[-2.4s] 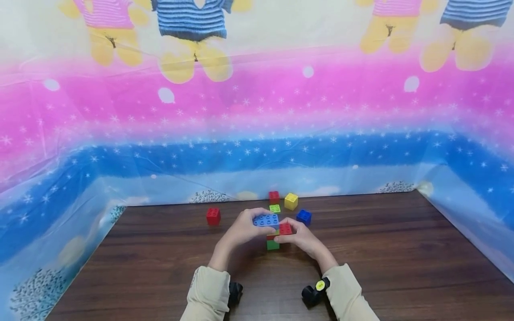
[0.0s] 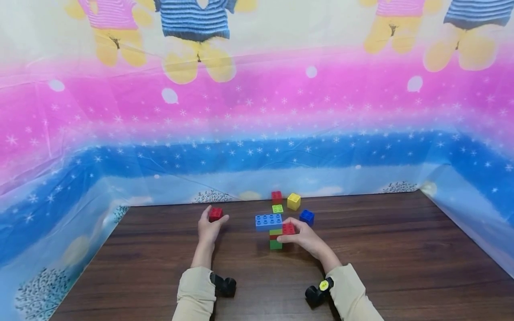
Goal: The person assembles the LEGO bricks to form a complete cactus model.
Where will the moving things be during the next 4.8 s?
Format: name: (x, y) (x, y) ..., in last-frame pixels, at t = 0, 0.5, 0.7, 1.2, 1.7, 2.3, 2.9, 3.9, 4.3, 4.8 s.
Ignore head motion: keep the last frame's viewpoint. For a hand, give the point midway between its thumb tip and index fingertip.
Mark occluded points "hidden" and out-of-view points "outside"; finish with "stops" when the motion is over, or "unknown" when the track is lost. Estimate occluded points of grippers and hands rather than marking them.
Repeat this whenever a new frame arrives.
red square brick: (216, 215) (215, 215) (216, 214) (220, 211) (233, 208) (241, 207) (247, 207) (253, 207) (258, 209) (258, 209)
left hand: (216, 208) (215, 209) (216, 208) (220, 207) (232, 203) (239, 201) (245, 201) (253, 206) (258, 208) (258, 207)

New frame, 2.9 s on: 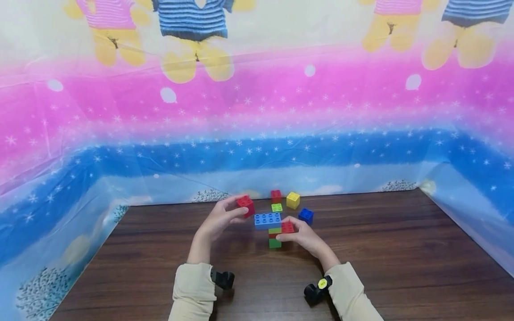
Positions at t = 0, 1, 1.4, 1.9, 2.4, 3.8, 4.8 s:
red square brick: (246, 206) (251, 206) (256, 207) (256, 208) (255, 209) stops
left hand: (244, 200) (252, 205) (257, 207) (257, 206) (256, 208) stops

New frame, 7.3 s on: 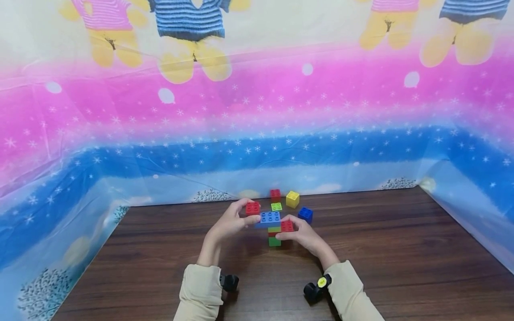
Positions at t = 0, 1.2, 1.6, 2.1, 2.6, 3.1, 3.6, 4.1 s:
right hand: (272, 227) (272, 225) (273, 221) (280, 211) (306, 202) (298, 203) (283, 203) (274, 198)

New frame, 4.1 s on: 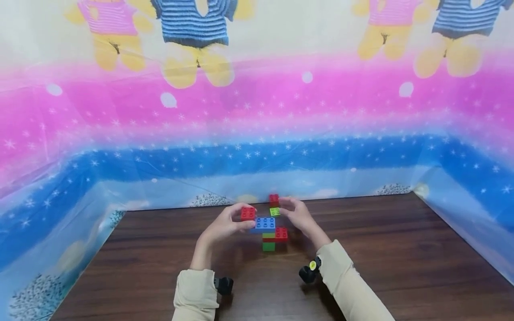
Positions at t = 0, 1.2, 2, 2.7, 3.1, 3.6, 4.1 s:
right hand: (273, 202) (268, 208) (267, 211) (265, 211) (268, 213) (269, 206) (269, 213)

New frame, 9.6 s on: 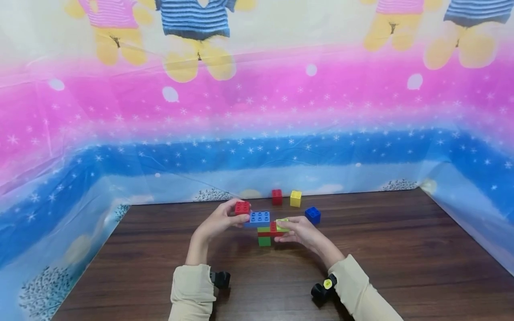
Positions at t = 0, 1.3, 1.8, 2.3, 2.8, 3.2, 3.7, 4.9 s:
dark blue square brick: (313, 215) (313, 215) (313, 215) (313, 215) (313, 214) (312, 213) (312, 211) (296, 210)
right hand: (271, 219) (298, 198) (307, 198) (303, 204) (301, 209) (302, 209) (302, 206) (281, 208)

